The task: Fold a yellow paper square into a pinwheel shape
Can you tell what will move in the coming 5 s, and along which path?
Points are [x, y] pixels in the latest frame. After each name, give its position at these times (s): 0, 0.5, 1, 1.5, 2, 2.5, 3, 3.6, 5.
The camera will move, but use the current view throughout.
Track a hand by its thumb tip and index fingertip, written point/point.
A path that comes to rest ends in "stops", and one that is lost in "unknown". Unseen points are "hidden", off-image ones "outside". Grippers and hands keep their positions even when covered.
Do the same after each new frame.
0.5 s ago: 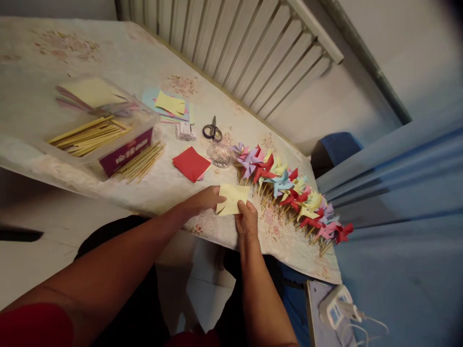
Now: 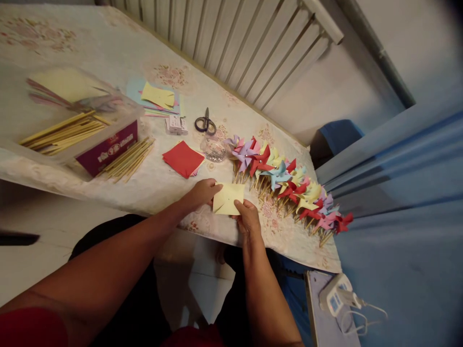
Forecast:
yellow paper square: [229, 200] [221, 209] stops
left hand: [224, 188]/[220, 191] [210, 178]/[211, 181] [210, 180]/[211, 183] [208, 203]/[213, 196] [210, 208]/[215, 200] [210, 208]/[214, 199] [210, 208]/[214, 199] [211, 205]/[217, 194] [222, 213]/[225, 199]
right hand: [234, 200]/[234, 202] [230, 207]/[233, 191] [200, 219]/[212, 195] [201, 224]/[214, 199] [203, 225]/[217, 200] [205, 224]/[219, 199] [213, 218]/[221, 198] [220, 222]/[225, 204] [220, 227]/[227, 207]

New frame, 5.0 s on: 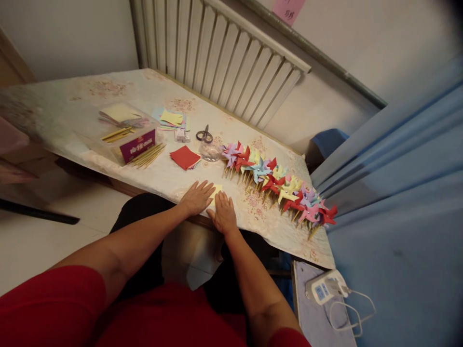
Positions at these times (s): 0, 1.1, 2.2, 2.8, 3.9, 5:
left hand: [211, 198]/[215, 189] [211, 199]/[216, 190] [198, 192]/[200, 183] [194, 189]/[197, 187] [194, 185]/[196, 185] [210, 177]/[211, 177]
right hand: [209, 209]/[216, 195] [207, 206]/[215, 190] [212, 216]/[221, 201] [217, 216]/[225, 203] [220, 188]/[218, 188] [232, 179]/[231, 180]

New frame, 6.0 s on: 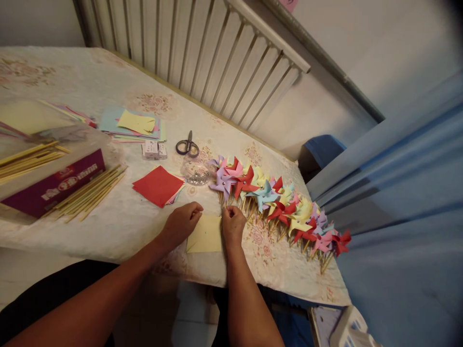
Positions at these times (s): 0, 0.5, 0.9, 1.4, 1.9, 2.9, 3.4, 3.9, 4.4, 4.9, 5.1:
yellow paper square: [205, 233] [205, 233] [205, 233] [205, 233] [205, 233] [210, 226] [213, 224] [212, 224] [205, 210] [203, 204] [206, 205]
left hand: [199, 213]/[201, 213] [200, 212]/[202, 213] [200, 213]/[202, 214] [199, 213]/[202, 214] [199, 213]/[201, 214] [207, 214]/[208, 209] [210, 213]/[213, 212] [211, 222]/[216, 216] [201, 206]/[206, 198] [199, 201]/[205, 194] [204, 204]/[208, 197]
right hand: [228, 210]/[224, 212] [225, 207]/[221, 209] [220, 202]/[219, 205] [217, 199]/[215, 198] unknown

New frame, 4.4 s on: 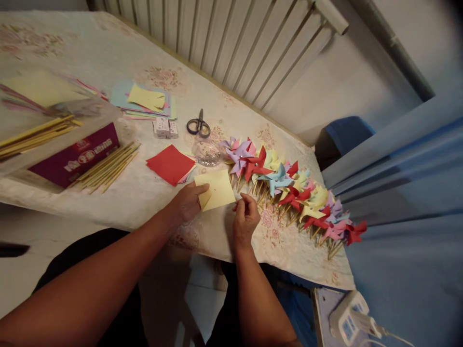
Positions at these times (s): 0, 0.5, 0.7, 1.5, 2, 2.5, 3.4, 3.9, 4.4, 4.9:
yellow paper square: [215, 190] [214, 184] [217, 186] [220, 189] [222, 189] [221, 188] [229, 205] [231, 196] stops
left hand: [212, 186]/[217, 179] [210, 181]/[216, 174] [215, 184]/[219, 177] [222, 196]/[222, 194] [223, 198]/[219, 202] [220, 196]/[217, 197] [223, 212]/[229, 204] [229, 206]/[231, 200] [228, 207]/[225, 203] [227, 206]/[225, 201]
right hand: [242, 201]/[240, 195] [221, 207]/[218, 197] [221, 205]/[217, 199] [225, 200]/[222, 204] [226, 201]/[221, 204] [230, 199]/[227, 203] [228, 205]/[228, 201] [235, 198]/[235, 194] stops

